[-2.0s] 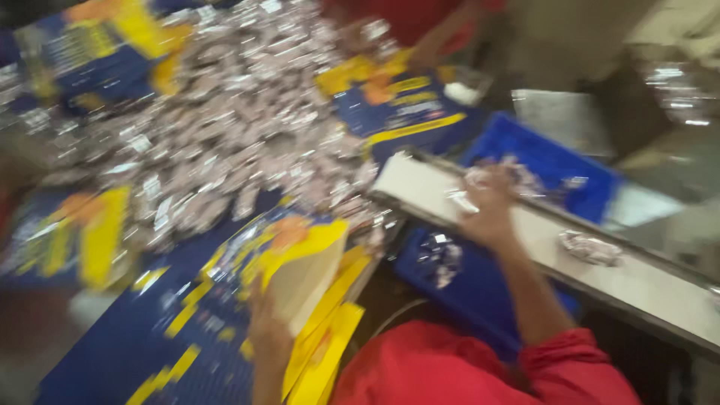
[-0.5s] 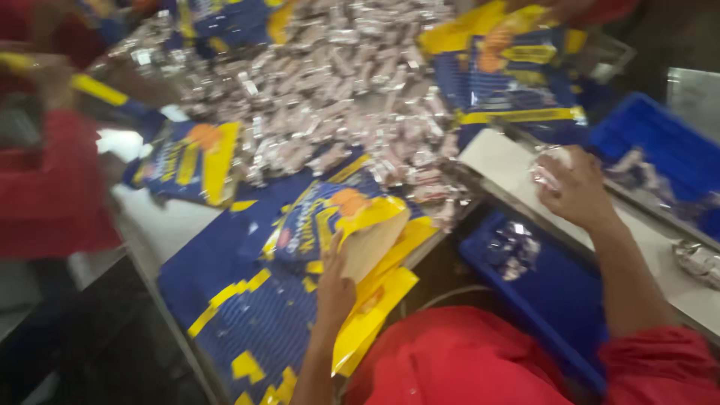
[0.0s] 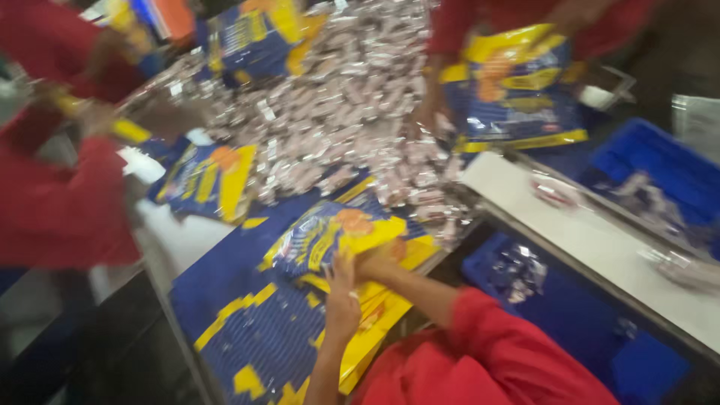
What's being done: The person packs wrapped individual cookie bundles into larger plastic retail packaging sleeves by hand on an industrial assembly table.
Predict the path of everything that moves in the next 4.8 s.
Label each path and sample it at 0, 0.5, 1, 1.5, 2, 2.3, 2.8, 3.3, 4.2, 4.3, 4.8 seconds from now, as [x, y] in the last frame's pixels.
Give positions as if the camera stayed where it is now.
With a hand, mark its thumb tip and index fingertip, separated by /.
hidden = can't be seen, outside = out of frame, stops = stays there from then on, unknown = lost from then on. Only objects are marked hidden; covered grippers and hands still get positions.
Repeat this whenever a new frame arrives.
blue and yellow cookie bag: [332, 242] [346, 232] [351, 237] [358, 234] [342, 237] [350, 234] [319, 246] [322, 238] [312, 240] [311, 242] [298, 238]
silver wrapped cookie bundle: [684, 268] [525, 173] [366, 267] hidden hidden hidden hidden hidden hidden hidden hidden
silver wrapped cookie bundle: hidden hidden hidden [704, 268] [527, 202] [384, 264] hidden hidden hidden hidden hidden
silver wrapped cookie bundle: hidden hidden hidden hidden hidden hidden [718, 283] [563, 214] hidden hidden hidden
silver wrapped cookie bundle: hidden hidden hidden hidden hidden hidden hidden hidden [590, 224] [552, 201] [354, 253]
left hand: [347, 281]/[343, 252] [374, 296]/[356, 264] [355, 295]/[355, 253] [352, 301]/[355, 268] [372, 294]/[346, 262] [379, 302]/[368, 270] [352, 311]/[355, 281] [347, 303]/[349, 266] [339, 298]/[341, 267] [342, 296]/[342, 266] [335, 277]/[332, 248]
right hand: [345, 278]/[340, 258] [495, 191]/[500, 168] [359, 271]/[354, 257] [430, 222]/[423, 210] [508, 212]/[520, 189] [369, 280]/[364, 255] [522, 203]/[525, 172] [545, 226]/[550, 206] [519, 230]/[519, 205] [557, 219]/[547, 188] [359, 261]/[356, 251]

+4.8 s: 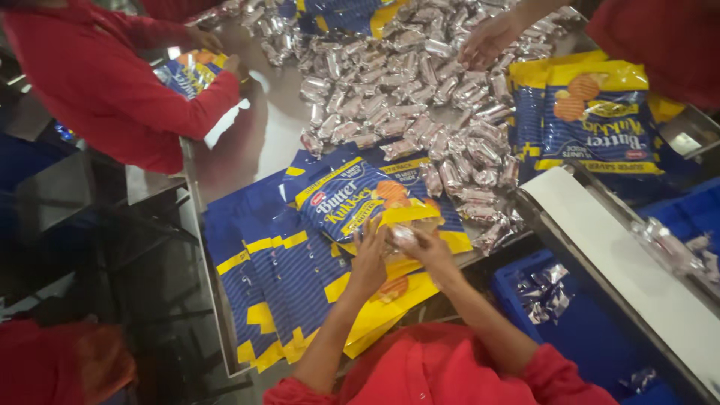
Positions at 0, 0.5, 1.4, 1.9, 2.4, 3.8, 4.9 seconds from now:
blue and yellow cookie bag: [362, 206] [354, 208] [253, 116] [279, 87] [279, 87] [279, 87] hidden
blue and yellow cookie bag: [428, 208] [428, 208] [428, 208] [374, 236] [383, 248] [396, 217] [430, 220]
silver wrapped cookie bundle: hidden hidden hidden outside [616, 228] [451, 181] hidden
left hand: [379, 253]/[385, 225] [367, 249]/[374, 239] [375, 288]/[366, 250] [375, 287]/[377, 282] [377, 296]/[371, 295] [371, 263]/[379, 246] [421, 289]/[442, 266]
right hand: [406, 245]/[404, 235] [381, 273]/[375, 245] [280, 186]/[259, 168] [546, 230]/[550, 216] [586, 226]/[606, 204] [435, 207]/[453, 174] [406, 254]/[399, 240]

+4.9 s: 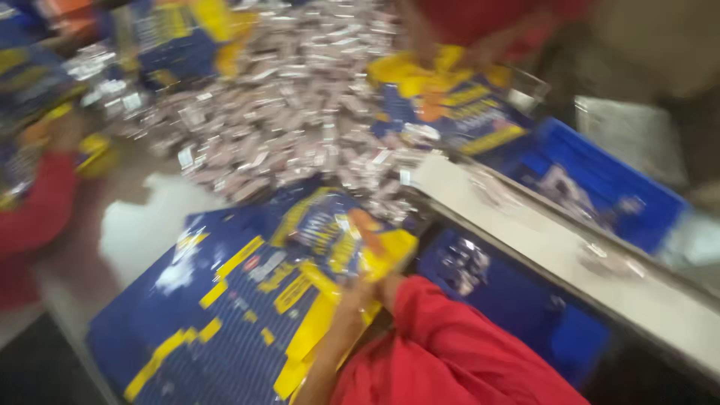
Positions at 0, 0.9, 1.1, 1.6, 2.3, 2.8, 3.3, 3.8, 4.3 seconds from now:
blue and yellow cookie bag: [341, 239] [332, 229] [335, 229] [325, 240] [326, 234] [317, 231] [300, 241] [324, 237] [291, 247]
silver wrapped cookie bundle: hidden [513, 212] [374, 258] hidden hidden hidden hidden hidden hidden
silver wrapped cookie bundle: hidden hidden hidden hidden hidden [695, 283] [504, 196] hidden hidden
silver wrapped cookie bundle: hidden hidden hidden hidden hidden hidden hidden [633, 279] [501, 177]
left hand: [356, 308]/[367, 278] [322, 292]/[314, 238] [328, 285]/[320, 233] [338, 302]/[357, 264] [330, 304]/[333, 278] [311, 298]/[316, 270] [299, 300]/[287, 260] [346, 297]/[333, 267] [323, 311]/[327, 279]
right hand: [331, 279]/[319, 268] [495, 239]/[497, 209] [399, 287]/[374, 261] [303, 270]/[290, 255] [300, 294]/[295, 285] [350, 290]/[346, 284] [496, 216]/[494, 191] [329, 277]/[318, 253] [476, 195]/[496, 169]

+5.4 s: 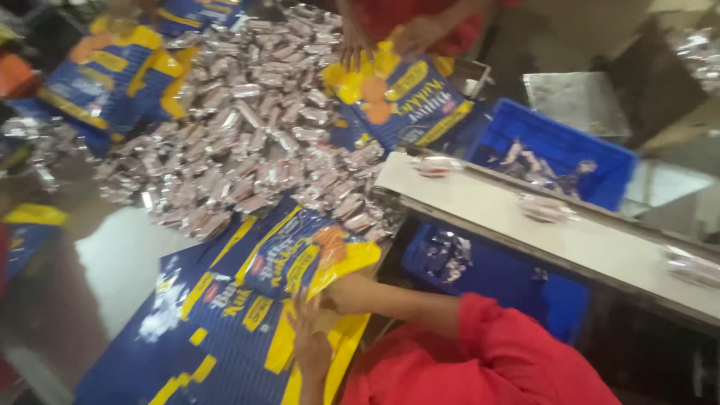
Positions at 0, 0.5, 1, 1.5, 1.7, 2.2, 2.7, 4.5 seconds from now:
blue and yellow cookie bag: [304, 259] [316, 263] [306, 271] [291, 271] [291, 273] [287, 285] [299, 283] [275, 287]
silver wrapped cookie bundle: [546, 208] [392, 230] hidden hidden hidden hidden hidden hidden
silver wrapped cookie bundle: hidden hidden hidden outside outside [481, 192] hidden hidden
left hand: [316, 327]/[313, 296] [317, 326]/[312, 285] [323, 322]/[316, 286] [315, 338]/[319, 310] [315, 341]/[315, 310] [322, 346]/[311, 307] [328, 348]/[319, 308] [314, 342]/[308, 308]
right hand: [323, 324]/[318, 312] [399, 249]/[399, 226] [295, 307]/[289, 299] [300, 318]/[286, 310] [318, 317]/[299, 310] [455, 194]/[464, 169] [321, 343]/[311, 328] [489, 226]/[482, 200]

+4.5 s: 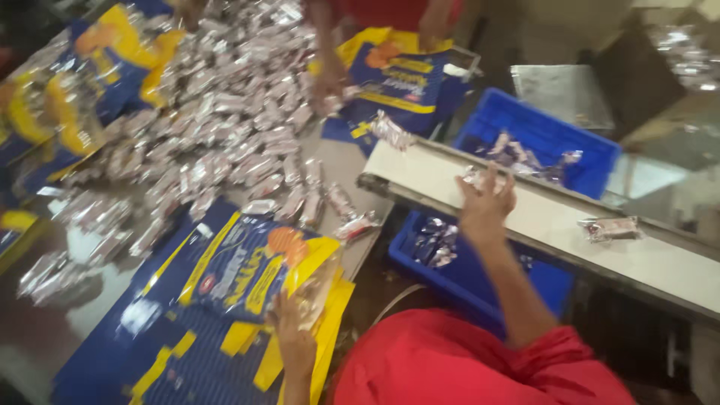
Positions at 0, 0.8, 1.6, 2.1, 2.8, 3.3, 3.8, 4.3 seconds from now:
blue and yellow cookie bag: [261, 273] [264, 266] [151, 207] [128, 218] stops
blue and yellow cookie bag: hidden [173, 287] [173, 287] [244, 283] [281, 268] [280, 273] [264, 289] [281, 258]
silver wrapped cookie bundle: hidden hidden hidden hidden [493, 169] [405, 164] [336, 242] hidden
left hand: [301, 326]/[293, 293] [310, 314]/[301, 285] [263, 326]/[231, 317] [294, 346]/[294, 342] [309, 314]/[304, 306] [306, 309]/[307, 305] [290, 327]/[288, 311] [331, 302]/[339, 284]
right hand: [470, 205]/[462, 179] [301, 315]/[283, 301] [173, 252]/[138, 220] [245, 285]/[234, 259] [303, 188]/[287, 171] [398, 173]/[400, 148] [343, 270]/[331, 241] [285, 295]/[274, 281]

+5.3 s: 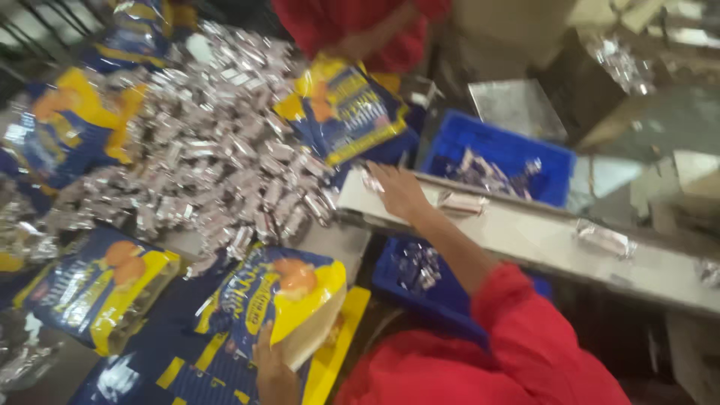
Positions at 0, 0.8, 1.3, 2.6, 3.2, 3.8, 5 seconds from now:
blue and yellow cookie bag: [281, 301] [254, 289] [288, 288] [288, 290] [276, 282] [270, 312] [293, 275]
left hand: [276, 352]/[280, 333] [296, 329]/[288, 294] [305, 349]/[304, 314] [281, 347]/[269, 301] [340, 328]/[343, 292] [301, 370]/[299, 339] [320, 331]/[317, 309]
right hand: [380, 189]/[368, 158] [281, 337]/[267, 321] [280, 329]/[275, 320] [302, 333]/[286, 300] [301, 321]/[295, 305] [276, 331]/[268, 321] [325, 325]/[318, 318]

